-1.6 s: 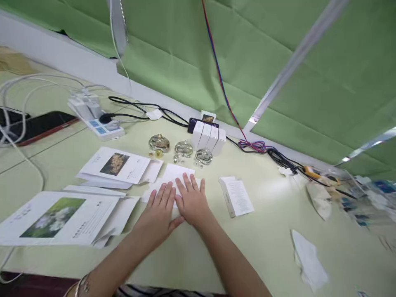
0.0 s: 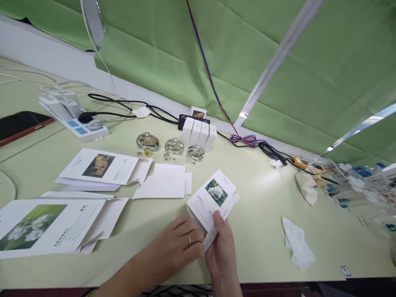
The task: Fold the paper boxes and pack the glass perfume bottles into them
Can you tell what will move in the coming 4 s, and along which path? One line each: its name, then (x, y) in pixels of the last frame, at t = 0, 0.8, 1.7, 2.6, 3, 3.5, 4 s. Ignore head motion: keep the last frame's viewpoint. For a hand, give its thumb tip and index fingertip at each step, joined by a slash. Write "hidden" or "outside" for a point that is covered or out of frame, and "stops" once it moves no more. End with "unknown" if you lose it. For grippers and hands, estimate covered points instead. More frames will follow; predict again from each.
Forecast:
white carton with gardenia print: (212, 202) (161, 195) (166, 192) (164, 188) (165, 188) (167, 179) (168, 179)
white carton with gardenia print: (187, 131) (187, 131) (187, 131) (180, 123) (216, 202) (214, 210) (205, 223)
left hand: (200, 242)/(198, 257) (162, 224)/(171, 213) (177, 203)/(174, 185) (173, 201)/(174, 182) (174, 200)/(175, 181) (183, 196)/(179, 176) (187, 227)/(190, 219)
right hand: (218, 209)/(211, 201) (175, 182)/(173, 174) (185, 192)/(188, 175) (177, 114)/(178, 103) (224, 220)/(207, 175) (215, 224)/(230, 204) (216, 238)/(220, 222)

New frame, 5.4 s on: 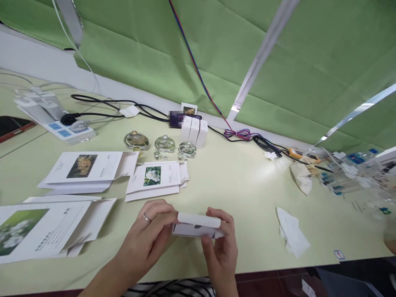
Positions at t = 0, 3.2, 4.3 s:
white carton with gardenia print: (197, 226) (225, 231) (240, 222)
white cardboard insert: (193, 230) hidden (234, 207)
left hand: (166, 221)/(181, 224) (218, 214)/(225, 219) (231, 171)/(223, 174)
right hand: (208, 235)/(207, 227) (219, 226)/(239, 220) (230, 217)/(257, 209)

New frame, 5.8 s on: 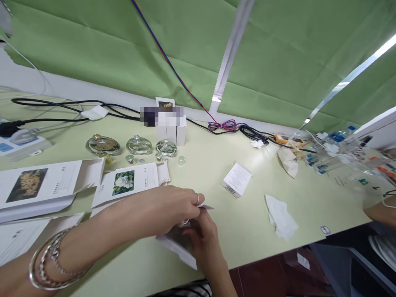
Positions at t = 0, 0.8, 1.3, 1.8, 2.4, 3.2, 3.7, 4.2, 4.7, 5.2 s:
white cardboard insert: (179, 243) (169, 255) (168, 255) (171, 239) (173, 237) (165, 232) (152, 220) (116, 264) (126, 257) (116, 247)
oval clear glass perfume bottle: (186, 226) hidden hidden (180, 226) (180, 224) (190, 146) (186, 151) stops
right hand: (187, 226)/(181, 219) (186, 227)/(183, 216) (187, 229)/(183, 219) (182, 231)/(183, 218) (181, 232)/(185, 216) (191, 146)/(194, 142) (191, 164)/(190, 158) (160, 234)/(153, 227) (162, 227)/(158, 229) (231, 175)/(240, 171)

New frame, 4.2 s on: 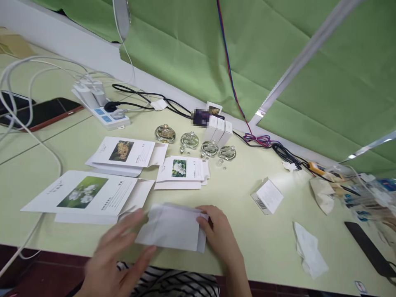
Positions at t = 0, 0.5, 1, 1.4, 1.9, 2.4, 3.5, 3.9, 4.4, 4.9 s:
white carton with gardenia print: (268, 196) (268, 196) (267, 191) (245, 201) (225, 217) (214, 210) (167, 238) (171, 230) (171, 222) (170, 220)
white perfume carton: (210, 129) (210, 129) (210, 129) (210, 129) (210, 129) (210, 129) (210, 129) (210, 129) (211, 128) (229, 117)
white cardboard insert: (174, 227) (180, 225) (174, 214) (174, 213) (172, 191) stops
left hand: (150, 237)/(155, 217) (170, 238)/(192, 225) (182, 227)/(189, 203) (181, 226)/(188, 202) (210, 238)/(219, 234) (202, 246)/(201, 266) (158, 285)/(173, 272) (187, 244)/(190, 212) (186, 238)/(189, 205) (185, 236)/(189, 204)
right hand: (200, 217)/(194, 210) (202, 212)/(197, 213) (265, 187)/(274, 186) (241, 212)/(258, 194) (241, 226)/(208, 200) (228, 222)/(204, 205) (182, 206)/(184, 200) (210, 189)/(203, 186) (208, 120)/(209, 111) (231, 115)/(239, 92)

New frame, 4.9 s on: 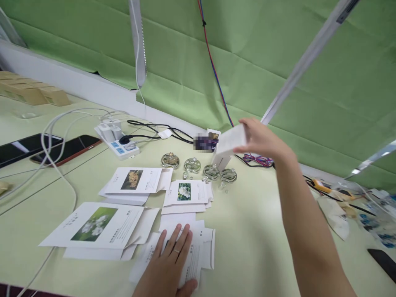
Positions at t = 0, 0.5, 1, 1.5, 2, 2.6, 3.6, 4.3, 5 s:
white carton with gardenia print: (176, 254) (182, 248) (187, 247) stops
white perfume carton: (229, 145) (258, 253) (256, 252) (258, 245) (258, 244) (259, 247) (252, 243) (266, 254) (263, 257)
white cardboard insert: hidden hidden hidden hidden (258, 250) (259, 253) (285, 254) (244, 208) (250, 206)
pink perfume bottle with gold cap: hidden hidden hidden hidden hidden (262, 245) (293, 242) hidden hidden
left hand: (192, 274)/(195, 235) (204, 273)/(204, 233) (244, 249)/(244, 243) (255, 249)/(256, 229) (252, 246)/(253, 236) (251, 252)/(249, 256) (249, 257)/(253, 232) (249, 268)/(262, 240) (237, 211)/(239, 210)
right hand: (230, 146)/(235, 126) (267, 273)/(267, 236) (277, 270)/(276, 263) (264, 264)/(265, 248) (273, 267)/(276, 249) (276, 252)/(265, 255) (288, 231)/(287, 240) (251, 195)/(252, 205) (263, 201)/(263, 209)

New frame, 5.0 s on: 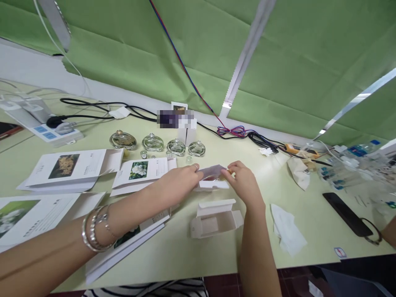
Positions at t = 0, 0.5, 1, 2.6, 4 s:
white cardboard insert: (212, 177) (209, 179) (208, 182) (200, 185) (200, 185)
pink perfume bottle with gold cap: hidden (236, 178) (234, 177) (233, 177) (224, 166)
left hand: (195, 183)/(198, 182) (197, 178)/(187, 185) (208, 200)/(212, 186) (168, 206)/(179, 182) (217, 160)/(216, 153)
right hand: (222, 169)/(224, 177) (241, 165)/(244, 173) (230, 173)/(237, 173) (229, 182)/(226, 176) (220, 167)/(221, 163)

